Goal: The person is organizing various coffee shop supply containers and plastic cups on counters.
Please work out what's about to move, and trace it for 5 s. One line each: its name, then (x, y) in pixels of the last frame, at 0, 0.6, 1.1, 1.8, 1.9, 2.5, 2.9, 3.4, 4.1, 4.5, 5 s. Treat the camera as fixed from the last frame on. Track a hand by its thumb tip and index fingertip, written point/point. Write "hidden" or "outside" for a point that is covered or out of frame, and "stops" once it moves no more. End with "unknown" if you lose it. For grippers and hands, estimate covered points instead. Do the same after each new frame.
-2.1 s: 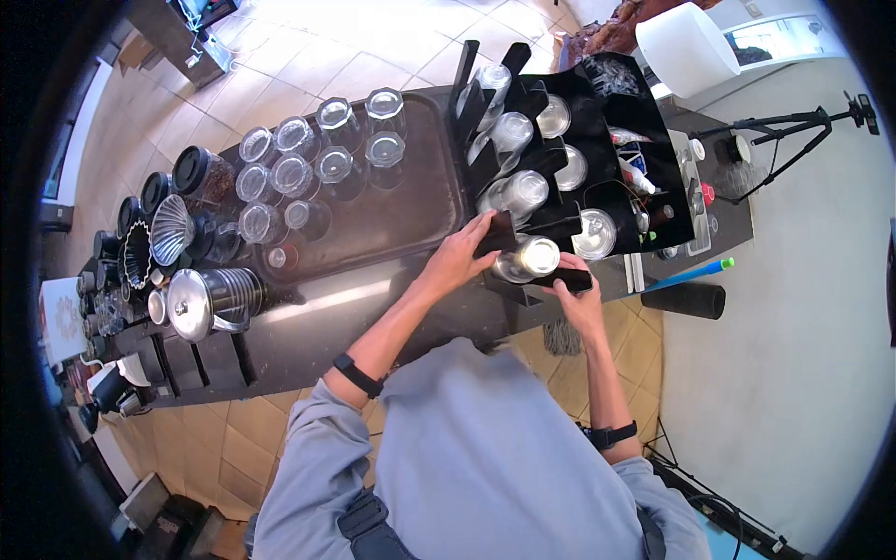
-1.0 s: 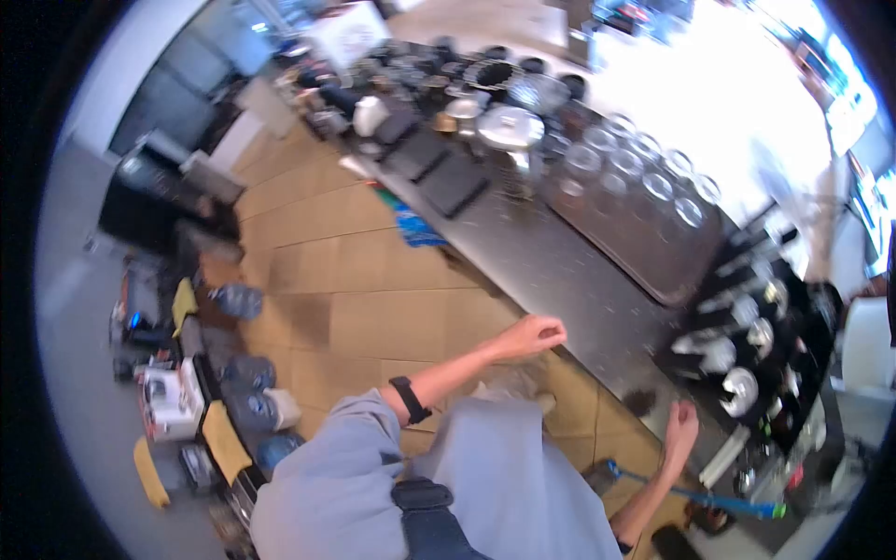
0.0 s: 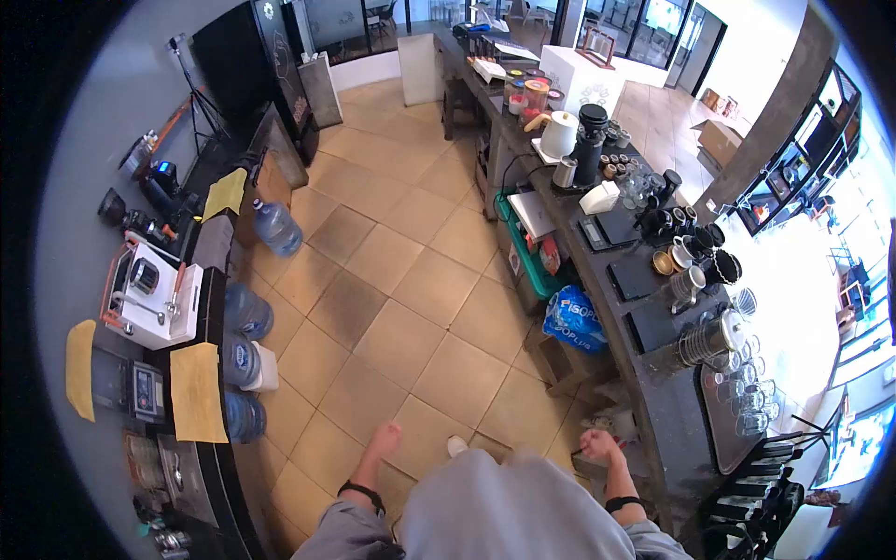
dark chocolate jar with wooden lid: (535, 99) (535, 99) (535, 99) (535, 99) (535, 99) (534, 99) (532, 99) (530, 101) (511, 91) (487, 105) (446, 168)
oreo crumb jar with blue label: (515, 108) (515, 108) (515, 108) (515, 108) (515, 108) (515, 108) (523, 108) (521, 107) (509, 95) (499, 108) (477, 166)
left hand: (400, 433)/(399, 433) (383, 326)/(381, 326) (363, 272)/(362, 276) (471, 106)/(470, 103) (492, 88)/(496, 84) (514, 88)/(531, 79) (512, 93)/(531, 84) (512, 91)/(533, 84) (500, 76)/(526, 70) (487, 82)/(507, 81) (456, 133)/(476, 137)
right hand: (585, 439)/(580, 440) (532, 353)/(532, 358) (492, 208)/(493, 212) (517, 85)/(529, 81) (523, 87)/(545, 82) (522, 92)/(549, 98) (520, 92)/(545, 99) (519, 93)/(544, 101) (497, 81)/(524, 93) (478, 91)/(497, 109) (441, 147)/(448, 175)

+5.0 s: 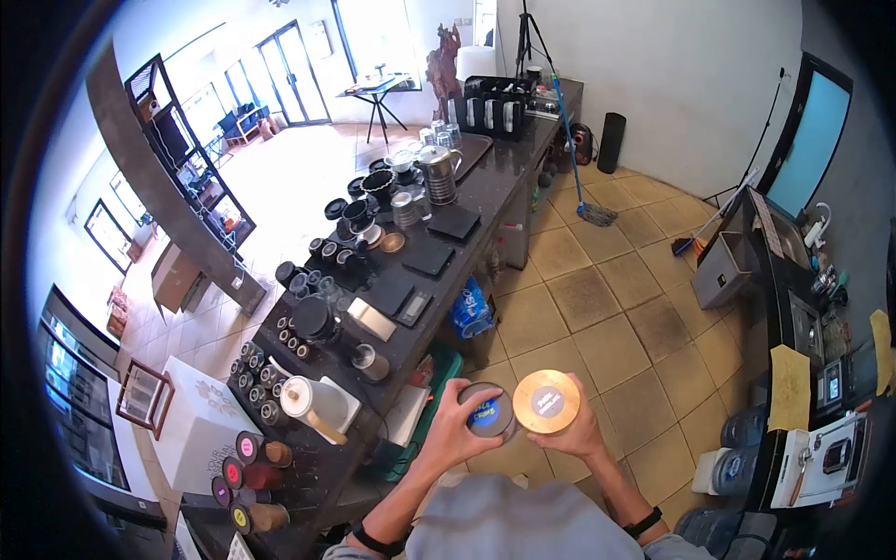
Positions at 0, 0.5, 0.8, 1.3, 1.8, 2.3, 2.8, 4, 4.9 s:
dark chocolate jar with wooden lid: (546, 405) (605, 282) (603, 204) (564, 126) (516, 110) (499, 107) (500, 125) stops
oreo crumb jar with blue label: (484, 413) (552, 285) (550, 218) (521, 162) (498, 138) (493, 143) stops
left hand: (503, 435)/(497, 393) (564, 295)/(563, 261) (561, 219)/(556, 195) (534, 158)/(518, 146) (509, 131)/(493, 125) (501, 137)/(485, 128) (500, 135)/(481, 124) (501, 130)/(478, 121) (672, 296)/(673, 290)
right hand: (527, 441)/(565, 373) (590, 317)/(615, 274) (596, 231)/(615, 206) (562, 145)/(568, 127) (516, 127)/(518, 111) (502, 129)/(501, 113) (504, 146)/(502, 143) (509, 150)/(504, 145) (579, 204)/(580, 208)

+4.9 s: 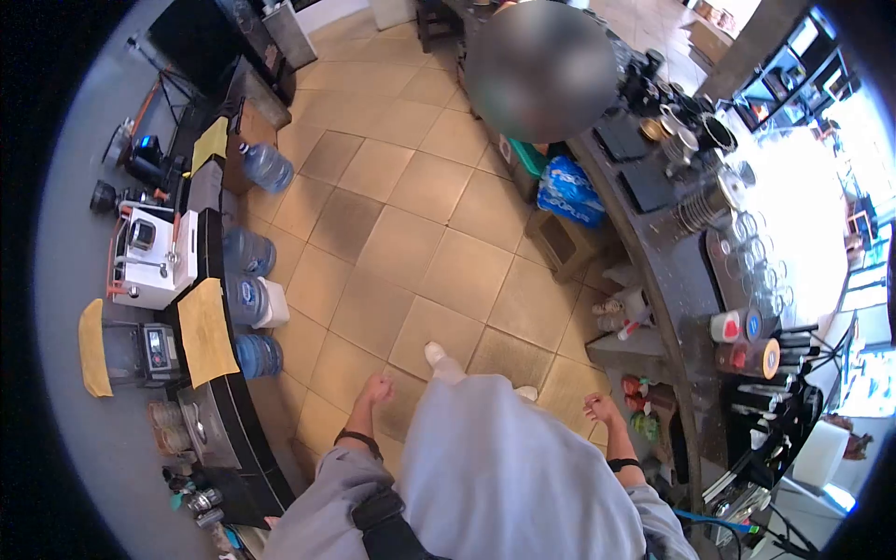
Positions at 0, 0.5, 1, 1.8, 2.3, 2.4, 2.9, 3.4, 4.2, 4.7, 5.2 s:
left hand: (391, 379)/(394, 388) (346, 319)/(348, 325) (328, 237)/(330, 241) (324, 111)/(324, 114) (411, 21)/(415, 19) (427, 5)/(434, 1) outside outside outside stops
right hand: (589, 403)/(583, 402) (516, 325)/(515, 323) (474, 218)/(473, 226) (426, 96)/(430, 101) (447, 36)/(453, 40) (455, 20)/(462, 23) outside outside outside outside outside

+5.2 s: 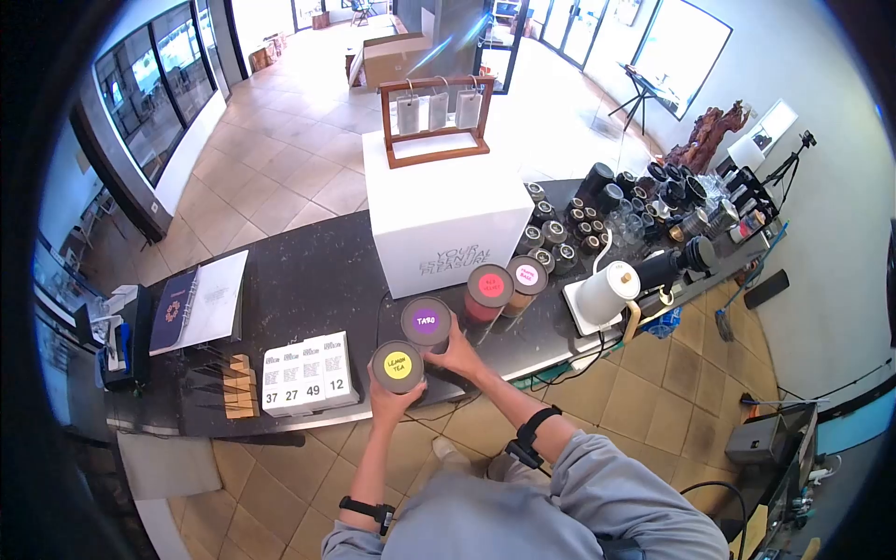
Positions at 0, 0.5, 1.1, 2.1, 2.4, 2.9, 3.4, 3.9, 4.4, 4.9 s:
lemon tea jar with yellow label: (398, 368) (401, 369) (517, 427) (722, 435) (752, 395) (760, 321) (749, 264) (732, 243) (725, 246) (723, 244)
taro jar with purple label: (427, 326) (445, 343) (576, 434) (739, 457) (768, 414) (779, 331) (766, 260) (751, 233) (747, 231) (740, 234)
left hand: (424, 386)/(387, 358) (425, 389)/(389, 359) (535, 451)/(512, 408) (724, 454)/(731, 422) (757, 410)/(756, 383) (769, 336)/(763, 314) (760, 274)/(751, 257) (743, 249)/(732, 235) (735, 248)/(726, 240) (736, 249)/(723, 239)
right hand: (419, 355)/(440, 302) (438, 374)/(448, 324) (559, 460)/(571, 419) (723, 466)/(731, 453) (754, 424)/(756, 415) (773, 343)/(772, 330) (763, 272)/(762, 257) (748, 245)/(746, 231) (744, 243)/(740, 229) (738, 246)/(735, 244)

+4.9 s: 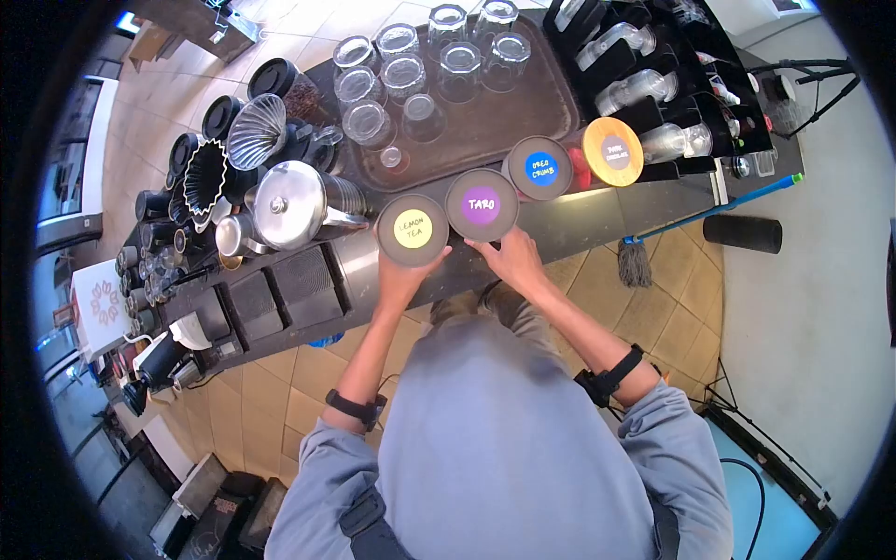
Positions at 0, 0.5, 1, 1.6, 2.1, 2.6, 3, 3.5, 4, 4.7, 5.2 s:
oreo crumb jar with blue label: (536, 169) (536, 169) (536, 169) (536, 169) (536, 169) (536, 169) (536, 169) (542, 170) (564, 168) stops
lemon tea jar with yellow label: (413, 231) (412, 207) (412, 204) (412, 204) (413, 204) (413, 205) (413, 205) (415, 204) (416, 203) (391, 205) (401, 204)
taro jar with purple label: (482, 207) (480, 184) (477, 182) (476, 182) (476, 183) (478, 183) (492, 181) stops
left hand: (447, 253)/(404, 221) (449, 234)/(402, 205) (446, 230)/(393, 193) stops
right hand: (473, 239)/(487, 222) (477, 262)/(498, 243) (475, 215)/(484, 140) (483, 219)/(471, 140) (491, 219)/(486, 128) (493, 223)/(469, 141) (527, 210)/(505, 119) (551, 203)/(524, 134) (578, 235)/(590, 235) (562, 188)/(598, 154) (569, 192)/(607, 159)

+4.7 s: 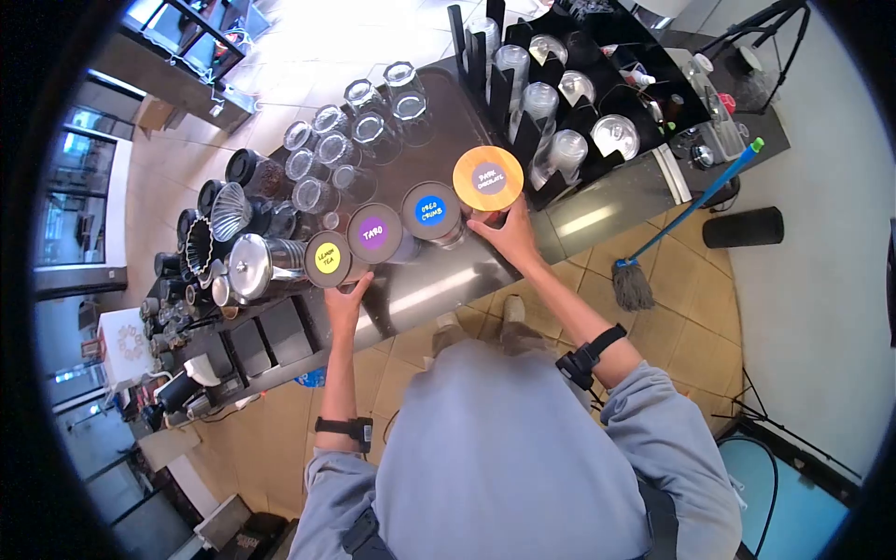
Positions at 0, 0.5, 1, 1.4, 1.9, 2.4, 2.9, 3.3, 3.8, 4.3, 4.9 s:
dark chocolate jar with wooden lid: (487, 185) (494, 184) (502, 177) (509, 173) stops
lemon tea jar with yellow label: (330, 260) (335, 259) (344, 256) (350, 250) (351, 248) (356, 248) stops
taro jar with purple label: (378, 235) (378, 235) (378, 235) (378, 235) (378, 235) (378, 235) (378, 235) (378, 235) (397, 231) (374, 275) (374, 275)
left hand: (367, 275)/(341, 265) (374, 274)/(351, 265) (383, 269)/(363, 263) (387, 266)/(369, 261) (389, 265)/(368, 257) (390, 268)/(353, 250) (390, 267)/(355, 250) (385, 306)/(352, 296) (408, 413)/(399, 407) (408, 434)/(403, 431) (363, 477)/(361, 472)
right hand: (471, 223)/(505, 183) (479, 225)/(519, 185) (479, 214)/(523, 177) (485, 209)/(533, 184) (490, 207)/(530, 189) (487, 241)/(497, 236) (456, 232)/(475, 234) (447, 248)/(445, 223) (406, 255)/(382, 193) (358, 285)/(336, 211) (301, 388)/(312, 382)

